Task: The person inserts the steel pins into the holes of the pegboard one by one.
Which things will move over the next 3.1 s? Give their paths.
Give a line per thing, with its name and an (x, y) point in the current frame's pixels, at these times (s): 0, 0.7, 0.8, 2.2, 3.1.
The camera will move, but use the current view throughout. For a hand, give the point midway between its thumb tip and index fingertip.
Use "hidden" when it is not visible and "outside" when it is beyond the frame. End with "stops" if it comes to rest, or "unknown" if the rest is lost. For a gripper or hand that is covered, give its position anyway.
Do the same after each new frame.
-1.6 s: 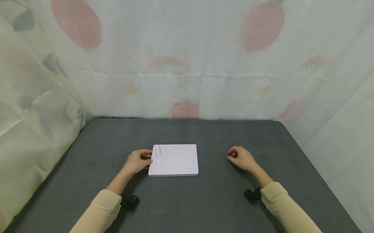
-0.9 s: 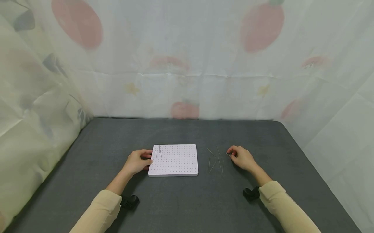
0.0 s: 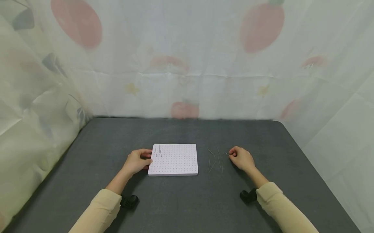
thin steel pin: (228, 154) (228, 155) (228, 155) (218, 145) (198, 143)
right hand: (226, 156) (226, 156) (226, 156) (214, 144) (195, 141)

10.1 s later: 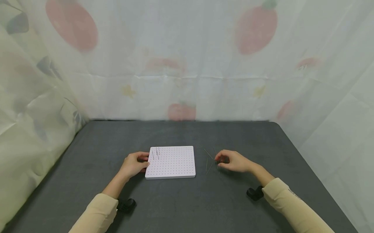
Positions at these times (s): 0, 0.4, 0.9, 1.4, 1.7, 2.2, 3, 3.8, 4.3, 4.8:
thin steel pin: (220, 168) (220, 168) (220, 166) (220, 165) (221, 165) (220, 166) (219, 166) (217, 165) (214, 160) (208, 156)
right hand: (213, 164) (214, 166) (217, 166) (218, 167) (219, 167) (218, 167) (217, 167) (214, 165) (210, 159) (205, 155)

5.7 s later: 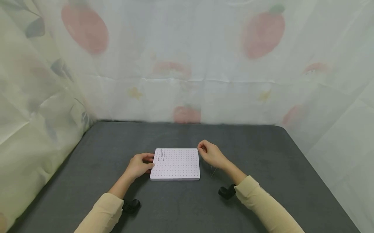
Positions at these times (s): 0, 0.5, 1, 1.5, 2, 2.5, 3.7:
thin steel pin: (198, 153) (190, 154) (181, 154) (173, 156) (167, 159) (162, 161) (160, 162)
right hand: (195, 150) (187, 151) (177, 151) (169, 153) (163, 156) (158, 158) (157, 160)

